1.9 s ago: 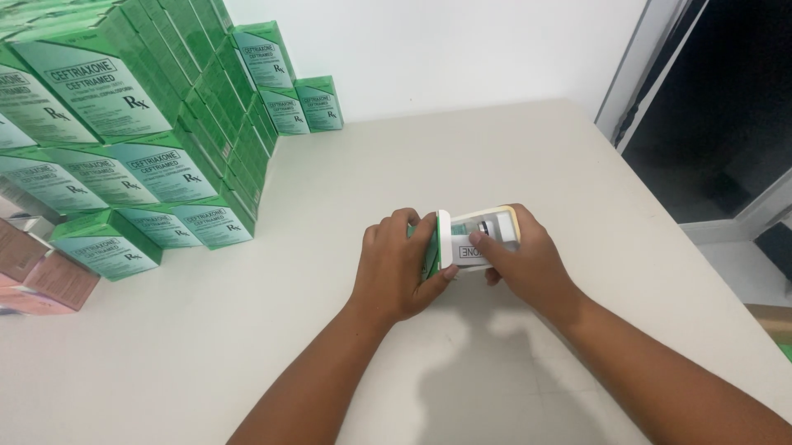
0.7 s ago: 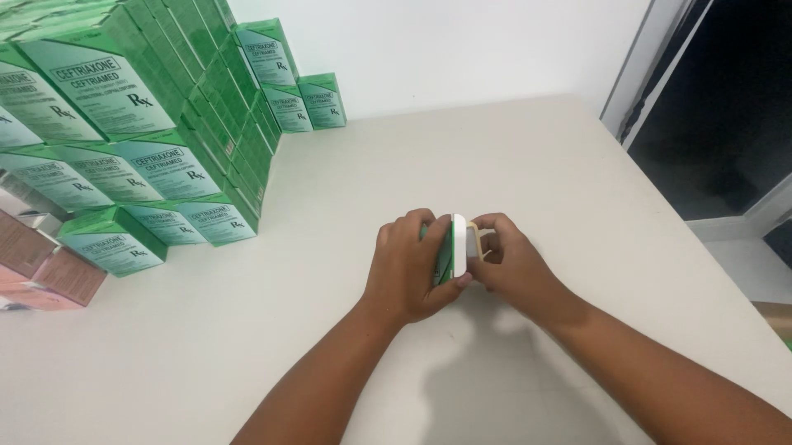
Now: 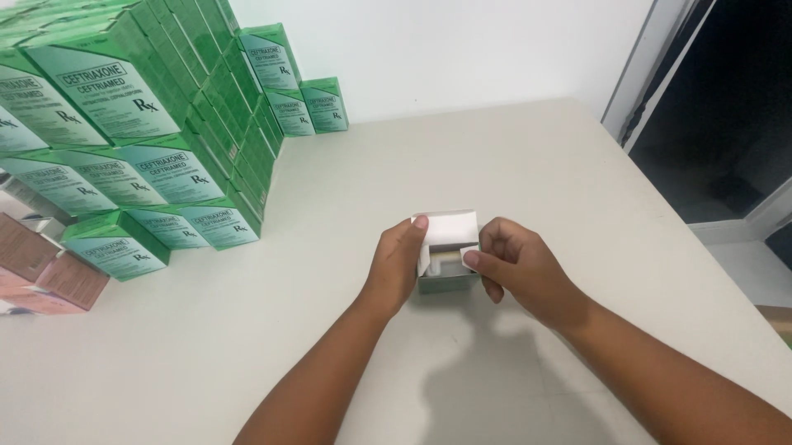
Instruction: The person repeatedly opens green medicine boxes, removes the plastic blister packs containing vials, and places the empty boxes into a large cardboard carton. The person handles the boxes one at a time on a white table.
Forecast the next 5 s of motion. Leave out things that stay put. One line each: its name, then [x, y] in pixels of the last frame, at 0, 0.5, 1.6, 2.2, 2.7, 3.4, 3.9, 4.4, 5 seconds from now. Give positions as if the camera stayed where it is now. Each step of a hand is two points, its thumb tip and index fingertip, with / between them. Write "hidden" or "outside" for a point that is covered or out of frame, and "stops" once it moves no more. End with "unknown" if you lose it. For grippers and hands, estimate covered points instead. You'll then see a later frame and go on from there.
green medicine box: [447, 262] [459, 273] [463, 262] outside outside outside hidden hidden hidden
green medicine box: [325, 105] [325, 105] [325, 105] [325, 105] [325, 105] [325, 105] [325, 105] [325, 105] [323, 125]
left hand: [419, 216]/[446, 230] [456, 241]/[457, 214] [462, 261]/[469, 235] outside outside outside [517, 296]/[510, 265] [361, 164]/[338, 148] [358, 164]/[328, 142]
right hand: [467, 254]/[480, 257] [493, 219]/[482, 252] [474, 248]/[474, 225] outside outside outside [547, 299]/[551, 247] [380, 176]/[376, 141] [345, 137]/[345, 114]

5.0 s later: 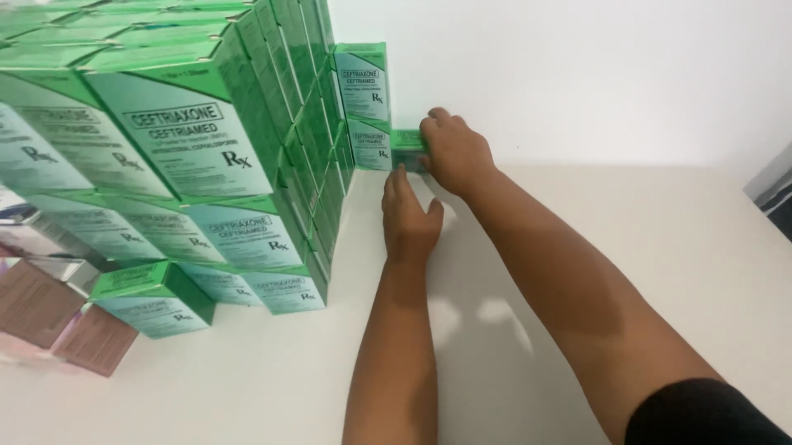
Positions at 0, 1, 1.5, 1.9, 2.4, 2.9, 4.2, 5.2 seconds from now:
green medicine box: [411, 151] [590, 333] [612, 378] [618, 386] [592, 366] [539, 340] [523, 313] [498, 343]
white plastic vial tray: hidden hidden hidden hidden [585, 319] [581, 298] [592, 360] [615, 394]
folded paper leaflet: hidden hidden hidden hidden hidden hidden [689, 320] [667, 352]
left hand: [437, 201]/[400, 166] [587, 333]/[580, 269] [575, 367]/[585, 297] [584, 366]/[591, 302] [583, 367]/[604, 308] [522, 337]/[556, 276] [509, 306]/[562, 263] outside/[602, 338]
right hand: [424, 162]/[428, 133] [592, 303]/[563, 305] [614, 344]/[620, 285] [623, 343]/[610, 337] [595, 336]/[588, 333] [640, 306]/[612, 304] [651, 313]/[661, 292] [653, 337]/[638, 327]

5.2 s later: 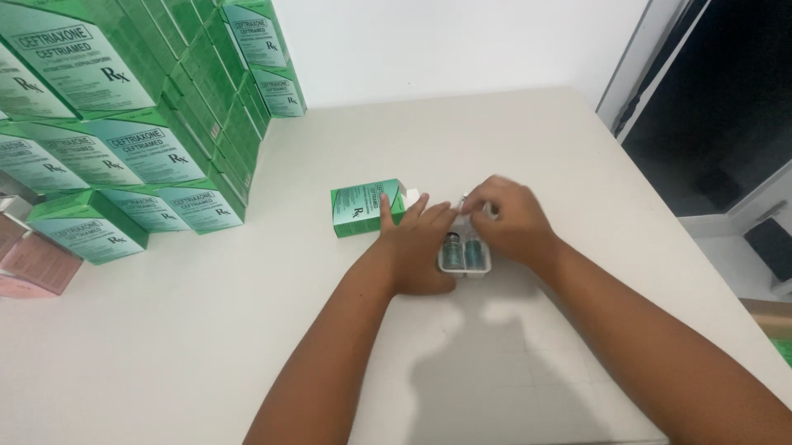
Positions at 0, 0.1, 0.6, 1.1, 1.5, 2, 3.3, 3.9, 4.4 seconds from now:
folded paper leaflet: [468, 200] [468, 200] [468, 200] [468, 200] [468, 200] [468, 200] hidden [471, 204] [472, 218]
glass medicine vial: [453, 252] [455, 249] [456, 229] [460, 228] [463, 241] [451, 252] stops
left hand: [444, 287]/[454, 211] [456, 282]/[444, 200] [451, 285]/[442, 200] [458, 262]/[445, 186] [457, 265]/[450, 189] [465, 289]/[450, 197] [461, 292]/[450, 207] [460, 287]/[464, 237] [460, 251]/[445, 213]
right hand: [480, 202]/[473, 198] [461, 229]/[458, 227] [461, 219]/[461, 202] [468, 209]/[451, 200] [457, 215]/[468, 217] [445, 239]/[455, 233] [477, 215]/[461, 194] [481, 210]/[482, 182] [484, 210]/[478, 192]

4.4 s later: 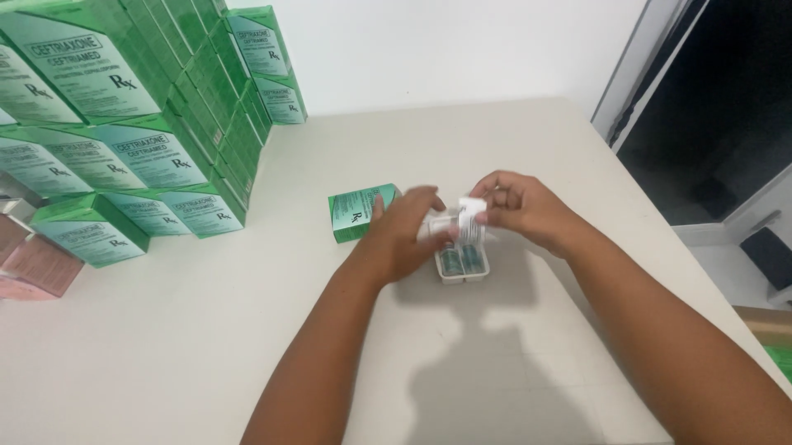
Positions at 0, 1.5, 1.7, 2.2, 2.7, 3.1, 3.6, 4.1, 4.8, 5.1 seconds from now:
green medicine box: [364, 213] [402, 238] [403, 237] [403, 238] [408, 241] [408, 242] [407, 239] [404, 238] [422, 220] [426, 219]
white plastic vial tray: [460, 253] [461, 226] [465, 229] [459, 235] [462, 244] [462, 246] [460, 240] hidden hidden hidden
folded paper leaflet: [470, 219] [453, 217] [459, 219] [452, 224] [463, 234] [459, 242] [454, 239] hidden hidden hidden
glass ampoule with green label: [471, 258] [453, 243] [459, 241] hidden hidden hidden hidden hidden hidden hidden
left hand: [459, 252]/[444, 214] [442, 272]/[429, 206] [443, 272]/[430, 208] [445, 269]/[428, 205] [445, 279]/[444, 214] [449, 280]/[444, 216] [463, 271]/[439, 212] [456, 262]/[440, 213] [469, 243]/[444, 186] [470, 244]/[443, 184]
right hand: [482, 211]/[476, 193] [459, 230]/[461, 199] [456, 218]/[470, 207] [458, 223]/[468, 227] [461, 243]/[469, 232] [450, 252]/[452, 239] [460, 262]/[449, 236] [456, 229]/[448, 189] [446, 217]/[438, 187] [453, 215]/[448, 195]

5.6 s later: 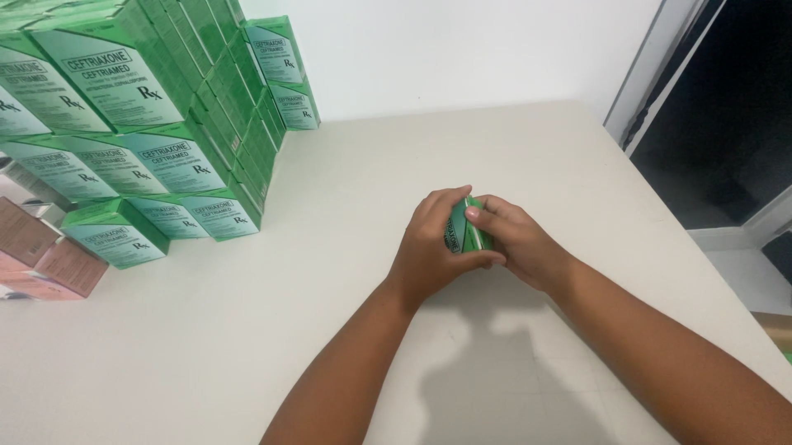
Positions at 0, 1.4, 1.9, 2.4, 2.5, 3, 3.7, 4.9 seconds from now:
green medicine box: [463, 227] outside hidden hidden hidden hidden hidden hidden
green medicine box: [275, 51] [275, 51] [275, 51] [275, 51] [275, 51] [275, 51] [289, 67] [378, 94]
left hand: [504, 266]/[474, 193] outside outside [512, 277]/[513, 262] [428, 246]/[424, 226] [314, 133]/[270, 118] [333, 110]/[287, 81] [417, 129]/[379, 77]
right hand: [473, 206]/[457, 217] outside outside [538, 292]/[534, 269] [468, 272]/[463, 242] [310, 134]/[332, 78] [306, 97]/[315, 55] [413, 132]/[430, 121]

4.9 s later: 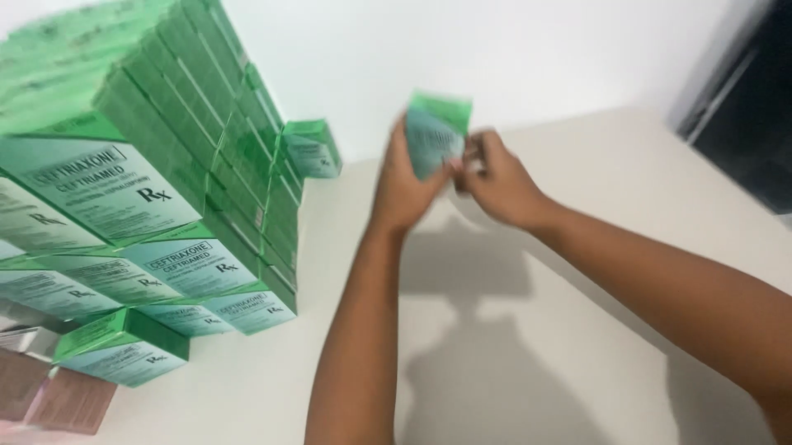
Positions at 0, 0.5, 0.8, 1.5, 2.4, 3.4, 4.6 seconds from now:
green medicine box: [437, 133] [554, 259] [563, 279] [563, 308] [536, 286] [545, 299] [532, 310]
left hand: [461, 160]/[407, 107] [559, 299]/[521, 220] [552, 306]/[542, 245] [548, 341]/[526, 276] [556, 311]/[541, 244] [567, 314]/[528, 256] [550, 314]/[542, 302]
right hand: [452, 162]/[466, 146] [560, 315]/[538, 260] [567, 295]/[555, 252] [576, 302]/[578, 292] [568, 289]/[569, 280] [561, 301]/[563, 293] [565, 312]/[569, 304]

